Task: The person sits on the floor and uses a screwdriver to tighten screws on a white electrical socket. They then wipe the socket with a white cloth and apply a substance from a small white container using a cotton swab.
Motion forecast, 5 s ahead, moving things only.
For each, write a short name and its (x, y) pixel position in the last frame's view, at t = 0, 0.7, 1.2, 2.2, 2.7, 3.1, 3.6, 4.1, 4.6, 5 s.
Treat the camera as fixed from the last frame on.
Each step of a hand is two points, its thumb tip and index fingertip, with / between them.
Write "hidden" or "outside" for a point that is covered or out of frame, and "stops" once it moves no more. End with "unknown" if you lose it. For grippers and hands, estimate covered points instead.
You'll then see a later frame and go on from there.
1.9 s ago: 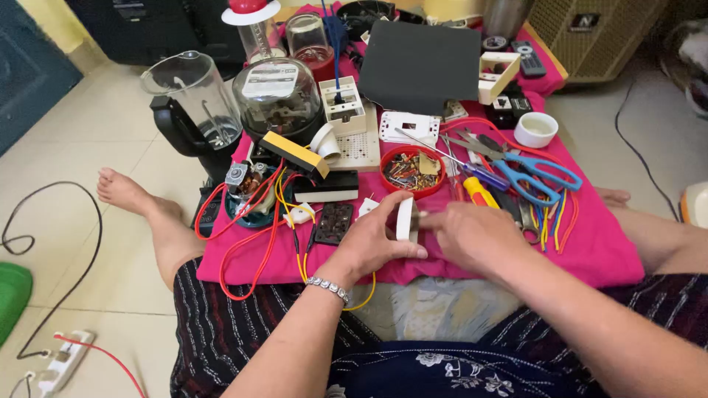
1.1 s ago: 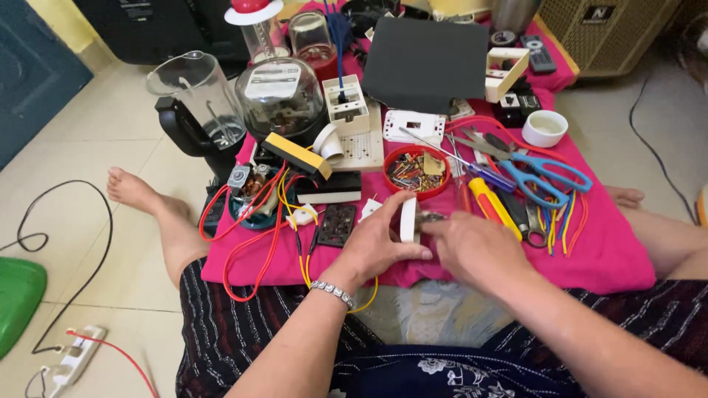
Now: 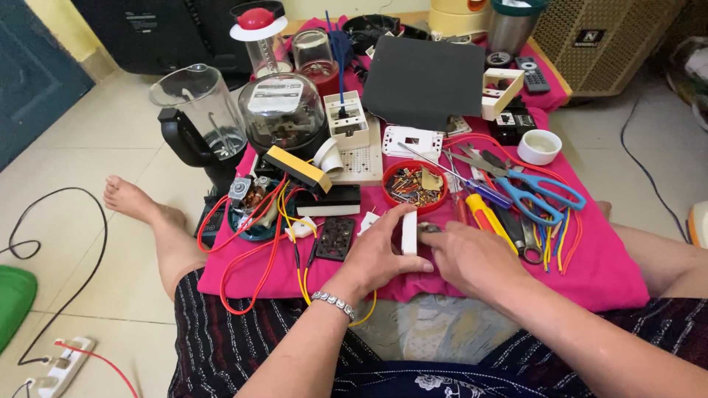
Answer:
thin orange-handled screwdriver: hidden hidden hidden (436, 243) (438, 240) (440, 238) (438, 242) (452, 236) (454, 244) (448, 236)
right hand: (438, 250)/(423, 248) (438, 235)/(426, 237) (442, 239)/(425, 235) (441, 249)/(424, 240) (445, 249)/(428, 234) (450, 251)/(432, 236) (446, 253)/(435, 237) (452, 250)/(440, 222) (465, 259)/(452, 241) (454, 248)/(440, 235)

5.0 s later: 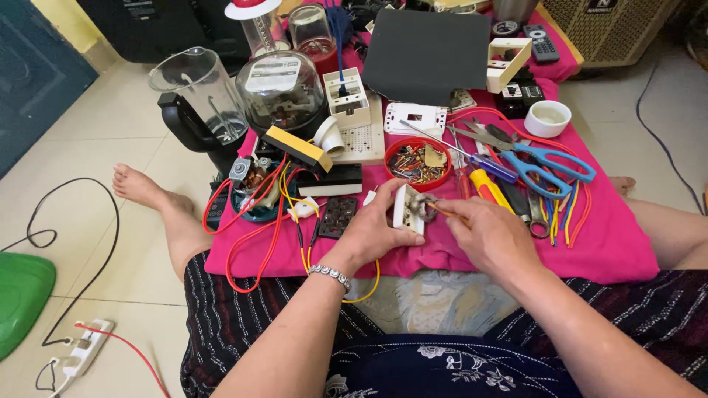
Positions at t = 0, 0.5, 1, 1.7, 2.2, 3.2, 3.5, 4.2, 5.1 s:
thin orange-handled screwdriver: (447, 213) (442, 212) (441, 219) (431, 211) (428, 211) (423, 211) (424, 212) (425, 210) (431, 216)
right hand: (452, 224)/(439, 213) (445, 220)/(433, 211) (449, 227)/(436, 223) (439, 214)/(432, 216) (431, 215)/(424, 221) (430, 217)/(421, 213) (432, 220)/(425, 214) (435, 220)/(425, 213) (443, 229)/(430, 219)

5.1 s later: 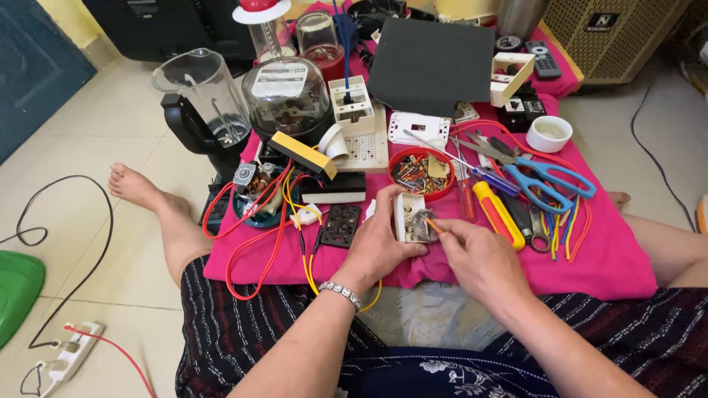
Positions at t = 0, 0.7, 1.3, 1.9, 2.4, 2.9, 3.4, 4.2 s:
thin orange-handled screwdriver: (436, 228) (437, 235) (435, 236) (441, 237) (441, 234) (435, 236) (450, 229) (442, 237)

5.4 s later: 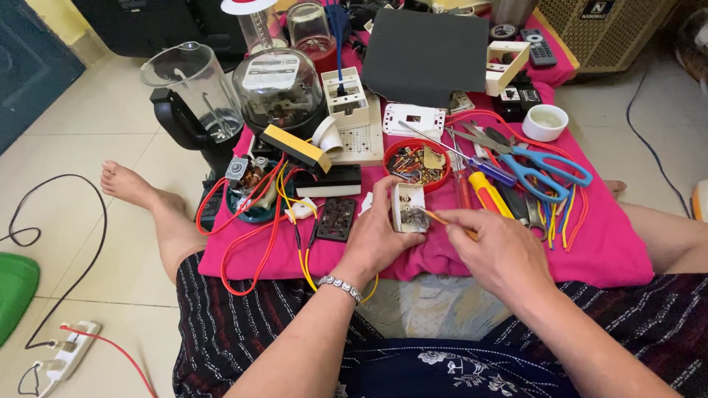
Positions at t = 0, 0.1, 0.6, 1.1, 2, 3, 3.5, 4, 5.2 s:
thin orange-handled screwdriver: (445, 222) (442, 227) (435, 231) (437, 228) (437, 229) (434, 206) (430, 205) (427, 203) (432, 231)
small grey-stained cloth wad: (415, 218) (415, 219) (414, 224) (416, 220) (418, 222) (419, 208) (416, 202) (413, 196) (407, 218)
right hand: (455, 234)/(441, 223) (451, 237)/(440, 228) (440, 239)/(429, 231) (446, 237)/(434, 227) (446, 239)/(434, 233) (445, 220)/(434, 213) (419, 215)/(408, 208) (438, 216)/(425, 207) (442, 237)/(430, 232)

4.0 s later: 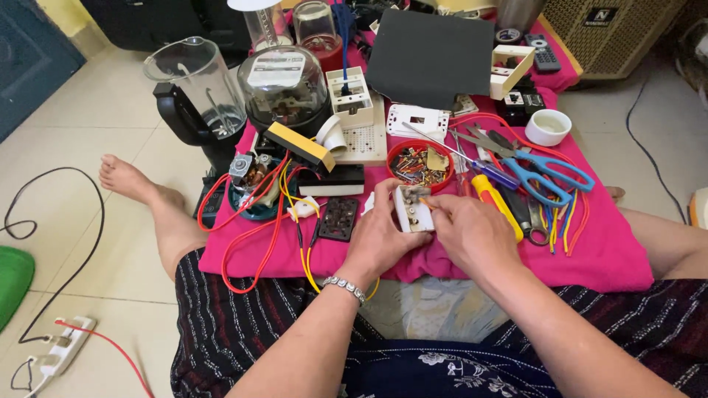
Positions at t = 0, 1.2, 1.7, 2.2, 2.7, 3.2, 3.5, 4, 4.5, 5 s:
thin orange-handled screwdriver: (428, 203) (433, 231) (439, 223) (421, 234) (434, 229) (414, 224) (413, 222) (447, 214) (436, 211) (440, 215)
small grey-stained cloth wad: (415, 196) (409, 218) (418, 218) (414, 225) (418, 222) (409, 208) stops
right hand: (439, 216)/(426, 207) (443, 237)/(431, 232) (455, 229)/(443, 226) (437, 245)/(425, 241) (447, 235)/(432, 229) (432, 238)/(416, 232) (428, 235)/(414, 229) (452, 222)/(437, 210) (446, 221)/(434, 213) (450, 224)/(435, 211)

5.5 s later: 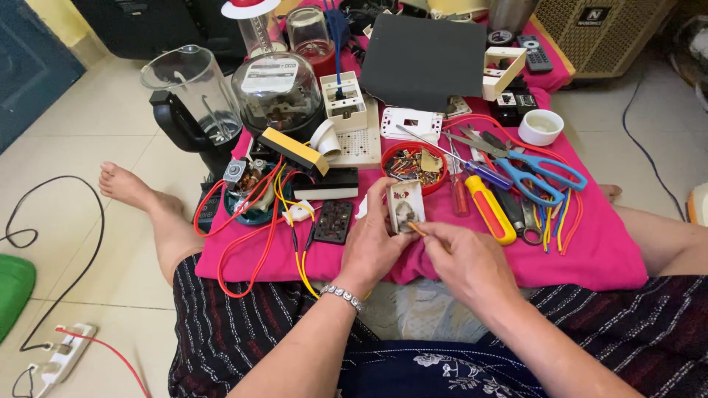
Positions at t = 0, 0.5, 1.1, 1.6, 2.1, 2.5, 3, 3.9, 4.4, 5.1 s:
thin orange-handled screwdriver: (419, 231) (430, 226) (424, 230) (455, 206) (430, 218) (403, 202) (409, 207) (421, 218) (409, 217) (413, 237)
small grey-stained cloth wad: (405, 213) (404, 213) (402, 206) (420, 185) (400, 195) (403, 193) (398, 185) (406, 205) (401, 211) (406, 222)
left hand: (416, 236)/(395, 182) (414, 237)/(395, 183) (416, 235)/(390, 181) (417, 227)/(379, 173) (408, 227)/(377, 174) (415, 236)/(391, 178) (415, 232)/(393, 180) (416, 237)/(394, 179) (415, 239)/(395, 180) (416, 238)/(401, 185)
right hand: (433, 245)/(418, 233) (438, 235)/(426, 222) (432, 239)/(419, 225) (463, 223)/(452, 205) (439, 233)/(425, 215) (416, 222)/(402, 212) (413, 208)/(401, 203) (439, 224)/(426, 224) (425, 231)/(410, 223) (425, 252)/(411, 246)

